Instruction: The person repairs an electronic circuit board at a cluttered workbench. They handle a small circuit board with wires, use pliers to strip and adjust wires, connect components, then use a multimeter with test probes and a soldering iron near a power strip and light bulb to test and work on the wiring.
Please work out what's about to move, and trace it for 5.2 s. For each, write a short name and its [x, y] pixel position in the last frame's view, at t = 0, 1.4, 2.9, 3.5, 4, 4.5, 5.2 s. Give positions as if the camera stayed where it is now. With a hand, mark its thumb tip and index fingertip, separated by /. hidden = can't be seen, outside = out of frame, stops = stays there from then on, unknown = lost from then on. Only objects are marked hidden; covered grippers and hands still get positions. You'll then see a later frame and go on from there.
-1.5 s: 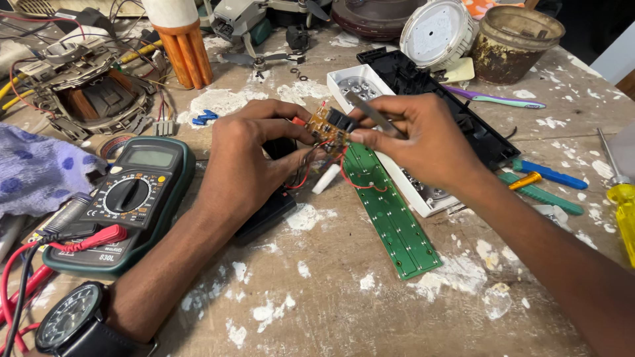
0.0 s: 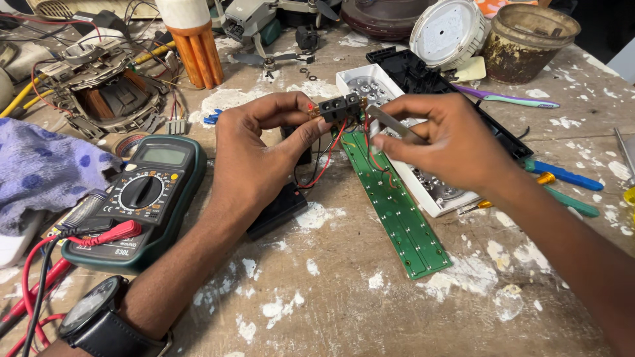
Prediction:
small brown circuit board with wires: [339, 110] [338, 114] [343, 122] [336, 156] [332, 141] [332, 140] [332, 156]
metal tweezers: [395, 125] [420, 96] [425, 113] [415, 113] [416, 112] [419, 103] [404, 135]
left hand: [319, 127]/[312, 109] [322, 131]/[320, 116] [328, 135]/[318, 119] [355, 174]/[339, 146] [350, 183]/[351, 164] [347, 189]/[343, 169] [341, 178]/[339, 162]
right hand: [379, 148]/[373, 127] [411, 124]/[395, 114] [396, 141]/[386, 138] [392, 143]/[381, 133] [387, 140]/[381, 131] [390, 135]/[381, 123] [382, 152]/[375, 139]

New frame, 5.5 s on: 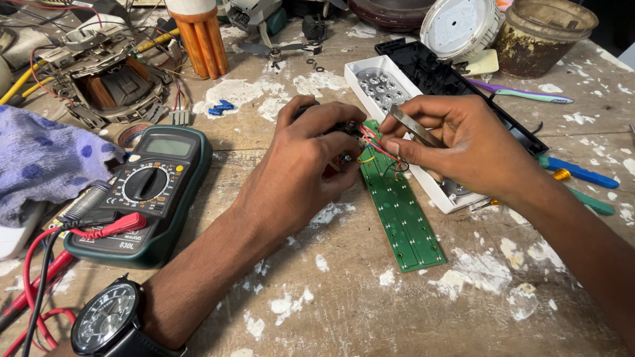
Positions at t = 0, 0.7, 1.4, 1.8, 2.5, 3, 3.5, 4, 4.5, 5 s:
metal tweezers: [417, 129] [420, 120] [419, 119] [415, 120] [414, 118] [418, 114] [415, 119] [406, 134] [409, 129] [409, 192]
left hand: [353, 172]/[356, 156] [360, 182]/[368, 161] [363, 175]/[359, 163] [365, 173]/[366, 158] [365, 174]/[368, 160] [364, 171]/[361, 158] [359, 157]/[372, 120] [360, 163]/[362, 139] [356, 152]/[357, 137] [344, 159]/[352, 138]
right hand: [393, 150]/[383, 132] [391, 147]/[385, 132] [396, 147]/[385, 133] [393, 150]/[383, 133] [392, 150]/[379, 122] [395, 141]/[387, 116] [389, 145]/[378, 122] [384, 153]/[381, 138] [387, 146]/[386, 142] [399, 208]/[397, 194]

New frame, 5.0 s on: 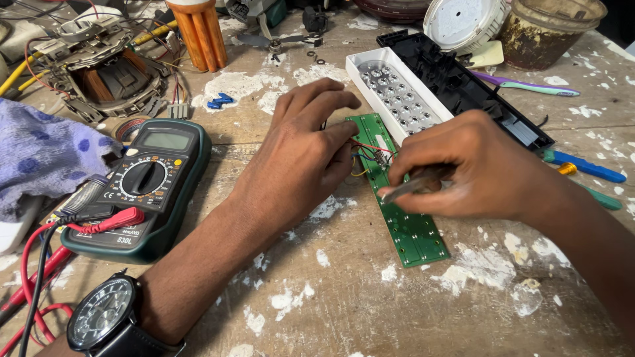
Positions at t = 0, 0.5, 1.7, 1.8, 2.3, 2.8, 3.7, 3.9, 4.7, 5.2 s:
small brown circuit board with wires: hidden [345, 159] hidden hidden hidden [348, 163] [345, 166] [344, 166] [344, 162] [337, 172]
metal tweezers: [412, 185] [431, 130] [432, 136] [435, 144] [405, 158] [404, 155] [419, 152] [434, 143] [412, 185] [425, 148]
left hand: [346, 152]/[353, 130] [338, 148]/[347, 127] [358, 157]/[354, 146] [355, 157]/[351, 150] [357, 165]/[366, 143] [362, 178]/[368, 148] [364, 188]/[375, 151] [362, 188]/[378, 151] [346, 201]/[353, 190] [352, 189]/[361, 173]
right hand: [402, 202]/[400, 188] [411, 138]/[396, 114] [415, 156]/[396, 139] [409, 178]/[390, 147] [401, 173]/[394, 148] [403, 171]/[383, 138] [404, 180]/[389, 141] [409, 185]/[405, 150] [409, 201]/[381, 171] [400, 166]/[390, 160]

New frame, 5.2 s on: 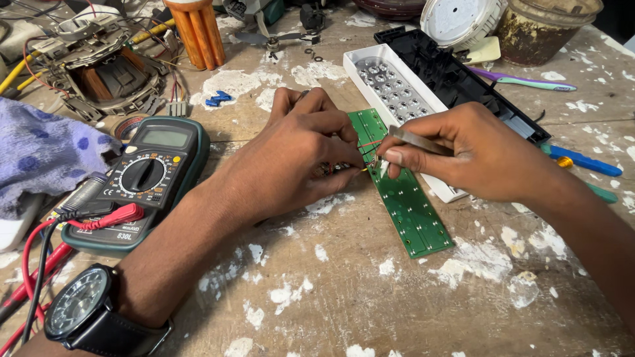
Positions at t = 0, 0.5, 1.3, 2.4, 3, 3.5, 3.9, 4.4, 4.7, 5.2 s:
metal tweezers: [422, 143] [424, 147] [415, 160] [413, 170] [406, 176] [403, 164] [407, 159] [424, 145] [462, 184] [494, 231]
left hand: [349, 184]/[358, 168] [348, 176]/[355, 158] [351, 185]/[354, 173] [349, 188]/[354, 173] [349, 189]/[355, 175] [352, 189]/[356, 175] [352, 185]/[358, 169] [351, 179]/[355, 162] [359, 183]/[361, 168] [381, 207]/[389, 182]
right hand: [396, 161]/[387, 156] [398, 184]/[387, 170] [388, 188]/[385, 165] [403, 189]/[395, 168] [399, 196]/[375, 159] [377, 185]/[369, 159] [386, 177]/[386, 162] [398, 172]/[395, 154] [462, 209]/[450, 198] [519, 256]/[513, 229]

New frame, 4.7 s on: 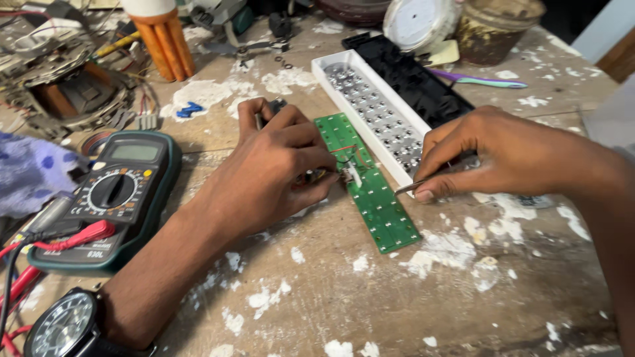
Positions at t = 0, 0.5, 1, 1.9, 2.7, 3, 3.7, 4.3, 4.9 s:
metal tweezers: [427, 180] [460, 223] [472, 216] stops
wire stripper pliers with blue and green handles: [519, 157] [519, 157] [519, 157] [543, 137] [568, 73] [553, 94] [536, 151] [538, 158] [534, 154]
left hand: [327, 186]/[329, 171] [348, 207]/[354, 183] [352, 211]/[362, 187] [350, 212]/[356, 189] stops
right hand: [423, 204]/[413, 195] [474, 243]/[469, 219] [531, 170]/[535, 151] [550, 178]/[568, 149] [555, 109]/[571, 94] [535, 128]/[542, 118] [533, 183]/[528, 153] [537, 194]/[531, 159] [532, 187]/[530, 152]

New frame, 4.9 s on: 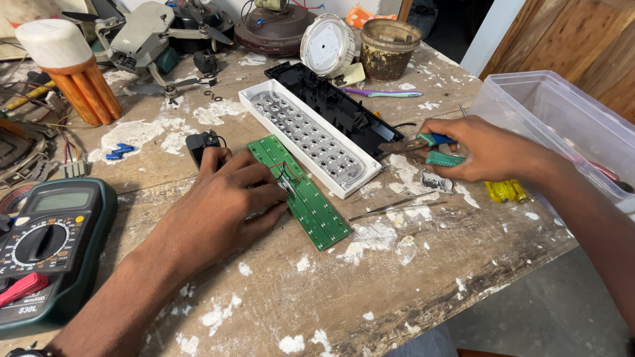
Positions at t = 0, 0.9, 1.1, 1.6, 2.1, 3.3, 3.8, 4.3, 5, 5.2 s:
small brown circuit board with wires: hidden hidden hidden [254, 196] [243, 191] [226, 196] [220, 189] [220, 182] [224, 179] [226, 180]
wire stripper pliers with blue and green handles: [422, 148] [425, 147] [435, 160] [423, 140] [303, 129] [293, 176] [295, 168] [306, 133] [303, 161] [301, 151]
left hand: [279, 217]/[282, 200] [279, 217]/[282, 201] [281, 217]/[284, 199] [274, 214]/[271, 185] [255, 203]/[252, 189] [236, 191]/[234, 171] [232, 175]/[227, 157] [223, 166]/[221, 152] [226, 156]/[225, 147] [226, 159]/[226, 148]
right hand: [426, 174]/[420, 147] [432, 175]/[423, 147] [446, 187]/[438, 161] [417, 176]/[416, 142] [300, 158]/[302, 113] [305, 207]/[307, 152] [301, 196]/[312, 133] [302, 161]/[322, 154] [305, 181]/[310, 145] [312, 182]/[313, 124]

